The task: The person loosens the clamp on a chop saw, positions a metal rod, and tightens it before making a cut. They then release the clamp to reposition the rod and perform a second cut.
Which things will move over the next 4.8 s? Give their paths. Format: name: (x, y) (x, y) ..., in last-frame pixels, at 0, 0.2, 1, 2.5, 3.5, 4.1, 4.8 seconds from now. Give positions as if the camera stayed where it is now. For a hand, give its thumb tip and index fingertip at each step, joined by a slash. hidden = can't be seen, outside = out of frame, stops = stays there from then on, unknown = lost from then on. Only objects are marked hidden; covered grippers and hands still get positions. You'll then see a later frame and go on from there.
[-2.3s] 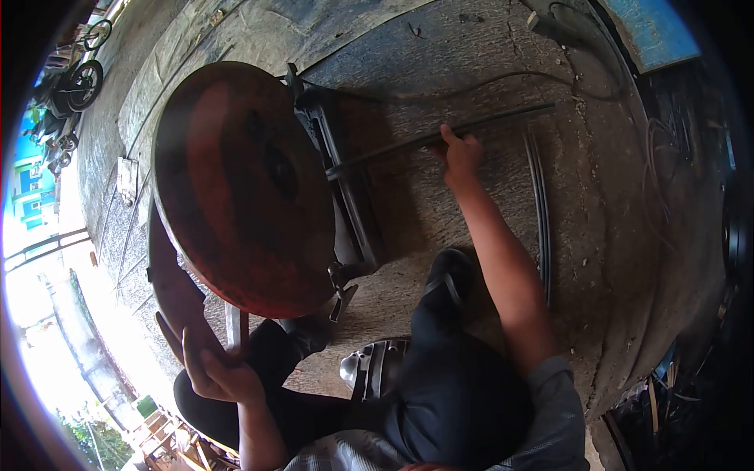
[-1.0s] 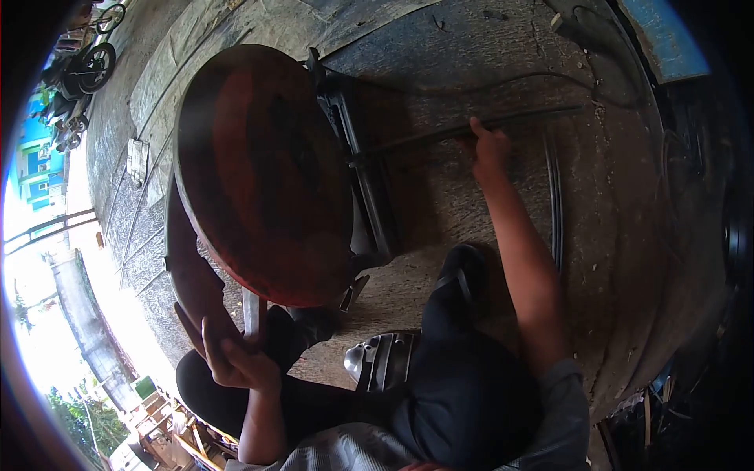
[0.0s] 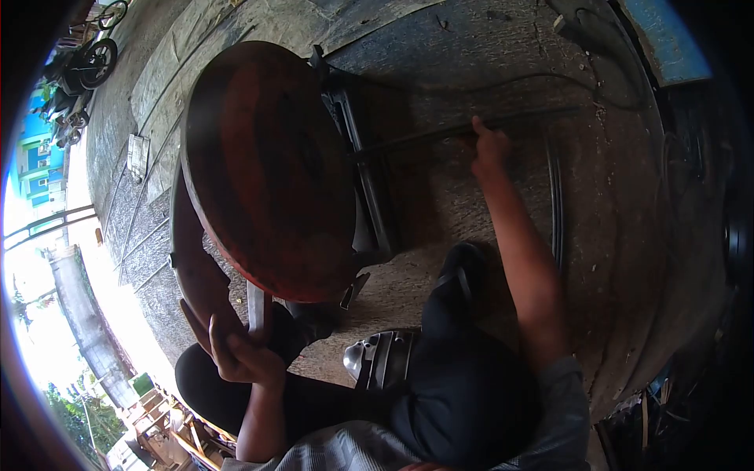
red chop saw head with handle: (264, 177) (264, 176) (271, 172) (259, 179) (210, 294) (208, 296) (196, 298)
short metal rod: (471, 128) (472, 128) (474, 127) (481, 175) (478, 214) stops
left hand: (225, 337)/(213, 315) (225, 337)/(213, 315) (223, 336)/(209, 316) (228, 334)/(217, 309) (223, 344)/(206, 328) stops
right hand: (475, 118)/(476, 121) (476, 117)/(476, 120) (476, 119)/(476, 123) (497, 155)/(501, 154) (340, 297)/(360, 285) (365, 287)/(352, 289) (358, 289)/(357, 284)

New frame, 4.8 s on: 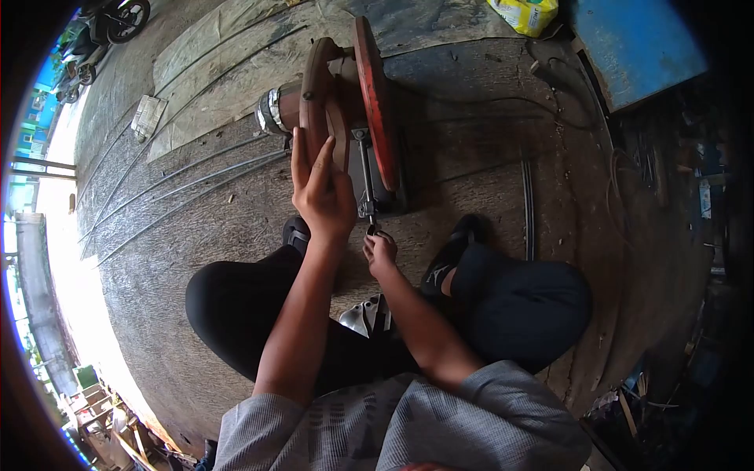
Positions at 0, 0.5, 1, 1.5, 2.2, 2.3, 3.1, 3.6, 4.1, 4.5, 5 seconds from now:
right hand: (373, 236)/(371, 233) (381, 235)/(376, 236) (389, 230)/(385, 234) (373, 227)/(379, 229) (383, 225)/(373, 228) (382, 225)/(378, 231) (371, 220)/(375, 226) (383, 217)/(366, 220) (391, 216)/(375, 217) (392, 218)/(381, 220) (395, 219)/(385, 222)

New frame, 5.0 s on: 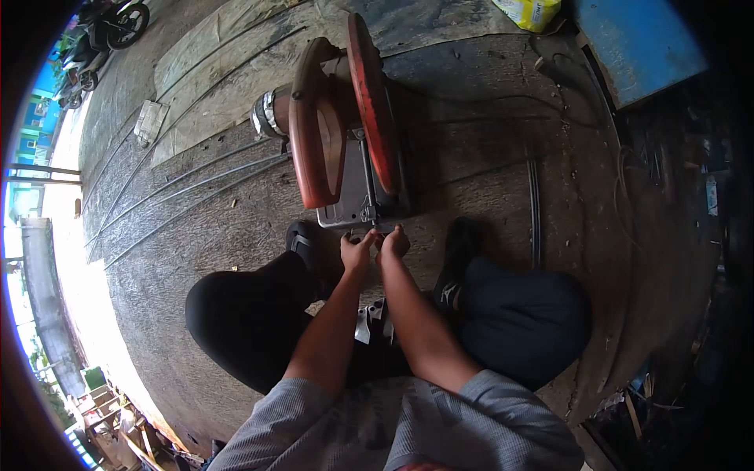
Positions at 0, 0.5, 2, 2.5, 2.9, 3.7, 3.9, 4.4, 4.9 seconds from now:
red chop saw head with handle: (349, 108) (349, 108) (349, 108) (349, 108) (349, 108) (349, 108) (349, 108) (344, 86) (342, 34)
left hand: (371, 233)/(354, 232) (376, 232)/(365, 229) (376, 231)/(358, 233) (381, 229)/(364, 231) (379, 228)/(364, 233) (380, 230)/(366, 228) (323, 240)/(318, 232) (321, 108)/(328, 119) outside/(323, 1)
right hand: (398, 223)/(389, 226) (399, 227)/(391, 232) (392, 224)/(385, 224) (399, 221)/(392, 225) (395, 224)/(385, 233) (391, 225)/(380, 234) (401, 226)/(393, 234) (374, 107)/(402, 86) (314, 15)/outside

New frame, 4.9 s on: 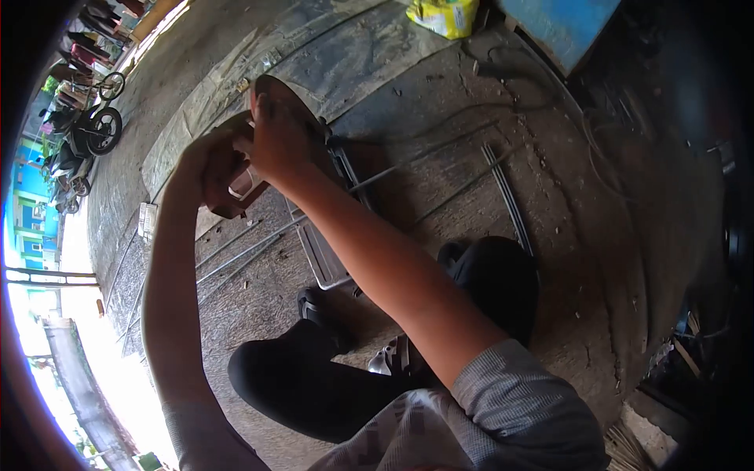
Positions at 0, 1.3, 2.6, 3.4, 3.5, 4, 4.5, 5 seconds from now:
red chop saw head with handle: (277, 132) (298, 176) (308, 187) stops
left hand: (232, 130)/(241, 130) (279, 216)/(282, 217) (290, 232)/(291, 225) (293, 235)/(293, 229) stops
right hand: (241, 138)/(264, 94) (309, 202)/(314, 167) (322, 214)/(328, 185) (325, 217)/(329, 188) stops

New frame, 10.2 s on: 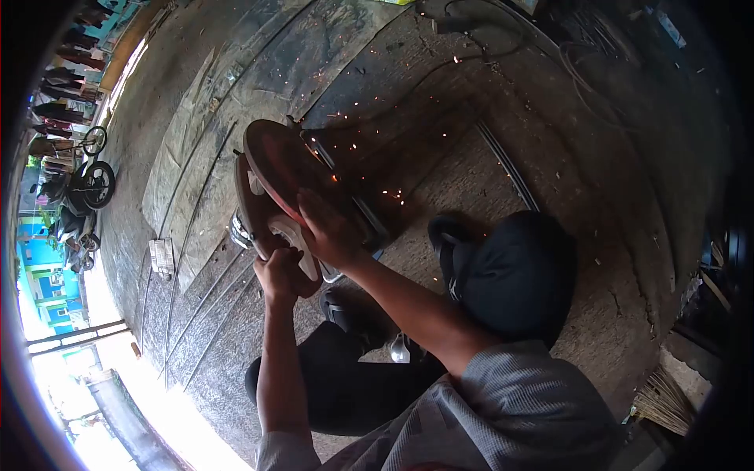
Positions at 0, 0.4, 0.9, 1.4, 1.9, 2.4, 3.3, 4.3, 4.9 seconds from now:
red chop saw head with handle: (290, 191) (273, 181) (254, 168) (252, 167) (264, 175) stops
gray metal rod: (401, 134) (401, 134) (401, 134) (401, 134) (401, 134) (401, 134) (398, 139) (425, 125) (384, 139)
left hand: (283, 250)/(281, 239) (242, 226)/(245, 217) (205, 185)/(213, 187) (215, 197)/(222, 198) (210, 189)/(192, 180) (366, 171)/(366, 145) (437, 188)/(441, 192) (447, 212)/(425, 151) (212, 209)/(212, 202)
right hand: (304, 221)/(302, 193) (263, 201)/(267, 169) (225, 177)/(237, 166) (232, 192)/(249, 175) (254, 190)/(267, 159) (361, 114)/(357, 102) (411, 133)/(407, 129) (460, 132)/(459, 125) (414, 139)/(423, 140)

